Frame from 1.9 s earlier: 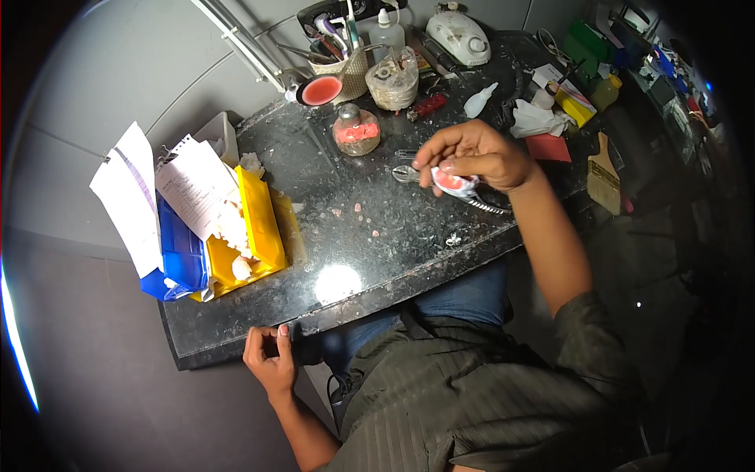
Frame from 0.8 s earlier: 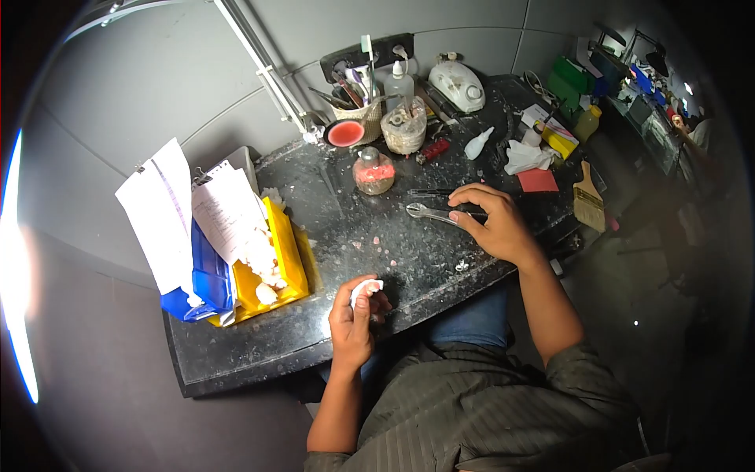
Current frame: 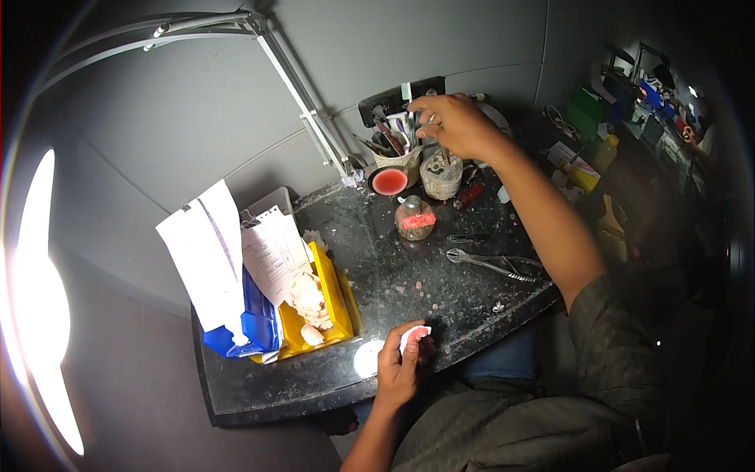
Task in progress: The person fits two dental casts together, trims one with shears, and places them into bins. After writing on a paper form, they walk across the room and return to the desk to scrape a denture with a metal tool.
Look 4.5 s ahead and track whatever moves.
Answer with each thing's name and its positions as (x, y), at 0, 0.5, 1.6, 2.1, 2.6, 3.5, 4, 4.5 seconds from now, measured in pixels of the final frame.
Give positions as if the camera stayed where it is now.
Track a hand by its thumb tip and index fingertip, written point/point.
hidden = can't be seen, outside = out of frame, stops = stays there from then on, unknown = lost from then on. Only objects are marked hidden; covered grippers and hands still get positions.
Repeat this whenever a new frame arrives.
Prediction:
white dental cast with pink wax denture: (414, 337) (416, 337) (415, 335) (417, 336) (439, 279) (416, 275) stops
crumpled white tissue: (555, 199) (555, 199) (551, 207) (583, 232) (576, 214) stops
red wax sheet: (566, 220) (566, 220) (559, 225) (592, 250) (595, 241) stops
purple and white toothbrush: (396, 129) (396, 129) (396, 129) (396, 129) (396, 129) (391, 131) (412, 127) hidden
left hand: (414, 340)/(419, 325) (413, 340)/(417, 325) (412, 339)/(417, 323) (413, 339)/(418, 324) (445, 283)/(446, 274) (423, 275)/(421, 265) stops
right hand: (425, 129)/(417, 117) (397, 131)/(398, 129) (565, 224)/(569, 209) (595, 244)/(596, 232) (465, 153)/(462, 135) (399, 136)/(387, 134) (418, 120)/(406, 120) (378, 117)/(378, 114)

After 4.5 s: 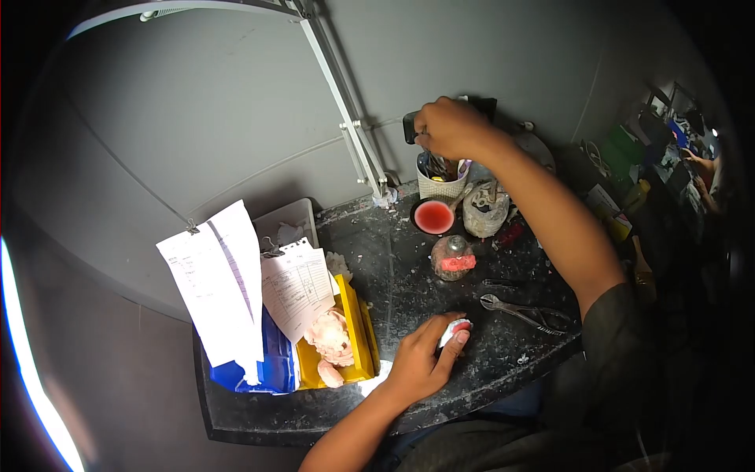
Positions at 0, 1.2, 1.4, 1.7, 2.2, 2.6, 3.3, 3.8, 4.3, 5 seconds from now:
white dental cast with pink wax denture: (455, 330) (450, 351) (451, 352) (440, 327) (437, 333) (437, 334) (437, 336) (437, 335) (436, 334) (435, 328)
metal wax carving tool: hidden (462, 273) (472, 271) (502, 276) (503, 336) stops
left hand: (462, 334)/(460, 319) (440, 315)/(445, 320) (440, 315)/(449, 321) (454, 330)/(444, 308) (453, 335)/(450, 314) (452, 336)/(448, 316) (453, 339)/(450, 318) (458, 340)/(451, 317) (458, 342)/(450, 318) (455, 338)/(445, 317)
right hand: (429, 140)/(428, 135) (484, 230)/(476, 232) (461, 282)/(454, 285) (478, 294)/(469, 288) (466, 344)/(466, 333) (468, 339)/(464, 331) (465, 342)/(468, 330) (466, 341)/(469, 329) (467, 338)/(469, 328) (469, 333)/(472, 323)

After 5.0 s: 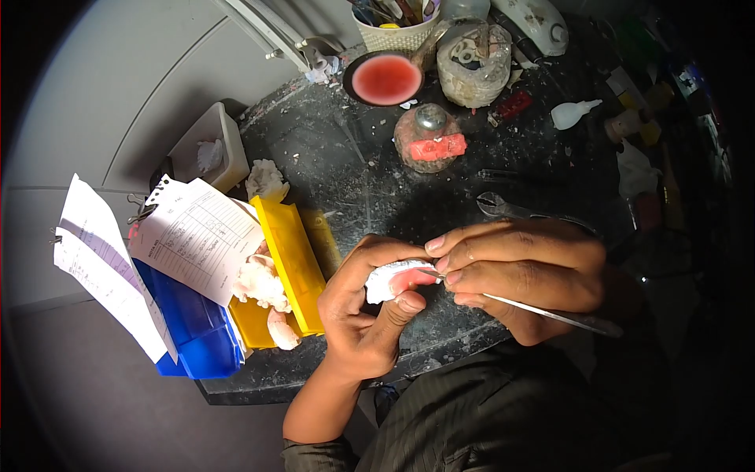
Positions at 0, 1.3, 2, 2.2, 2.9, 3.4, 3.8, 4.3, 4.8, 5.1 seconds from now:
white dental cast with pink wax denture: (401, 280) (403, 280) (402, 281) (400, 280) (397, 276) (397, 271) (395, 268) (394, 262) (397, 281) (395, 282)
metal wax carving tool: (525, 307) (512, 305) (511, 305) (511, 305) (510, 304) (514, 298) (513, 296) (511, 296) (515, 284) (511, 288)
left hand: (437, 298)/(420, 253) (438, 288)/(426, 250) (437, 289)/(423, 249) (437, 292)/(424, 251) (427, 291)/(415, 251) (414, 289)/(410, 247) (402, 284)/(407, 248) (383, 262)/(417, 261) (434, 295)/(417, 250) (432, 300)/(418, 253)
right hand: (461, 291)/(467, 282) (447, 305)/(446, 287) (451, 295)/(452, 288) (454, 294)/(456, 287) (456, 290)/(454, 276) (457, 283)/(457, 270) (459, 276)/(454, 265) (453, 278)/(445, 260) (450, 290)/(451, 275) (447, 298)/(448, 282)

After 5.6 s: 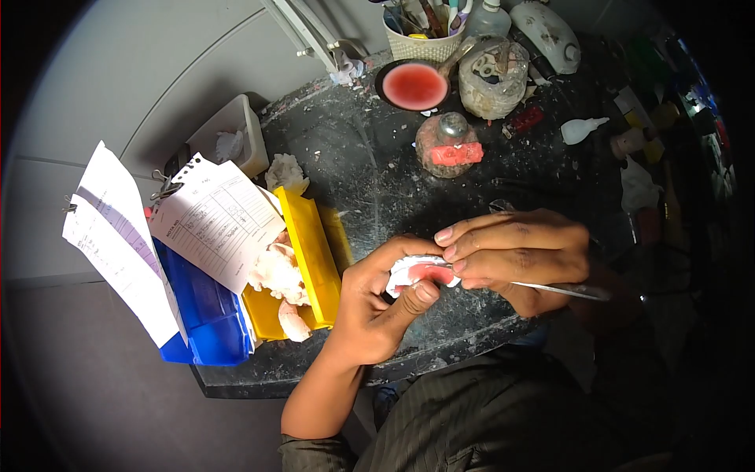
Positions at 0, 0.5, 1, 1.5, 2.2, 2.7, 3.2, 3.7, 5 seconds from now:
white dental cast with pink wax denture: (422, 273) (412, 241) (419, 245) (420, 248) (416, 245) (422, 245) (416, 243) (416, 239) (421, 242)
metal wax carving tool: (526, 284) (556, 194) (520, 270) (520, 279) (521, 288) (523, 269) (514, 273) (515, 264) (522, 259)
left hand: (446, 289)/(443, 258) (415, 260)/(417, 211) (444, 268)/(417, 205) (447, 269)/(418, 206) (443, 267)/(413, 206) (447, 269)/(422, 208) (441, 264)/(415, 208) (441, 259)/(415, 204) (449, 269)/(422, 205)
right hand: (464, 278)/(467, 271) (539, 199)/(527, 179) (470, 264)/(461, 242) (470, 262)/(461, 250) (468, 270)/(458, 263) (472, 257)/(461, 252) (461, 266)/(452, 257) (462, 258)/(452, 249) (466, 256)/(457, 247)

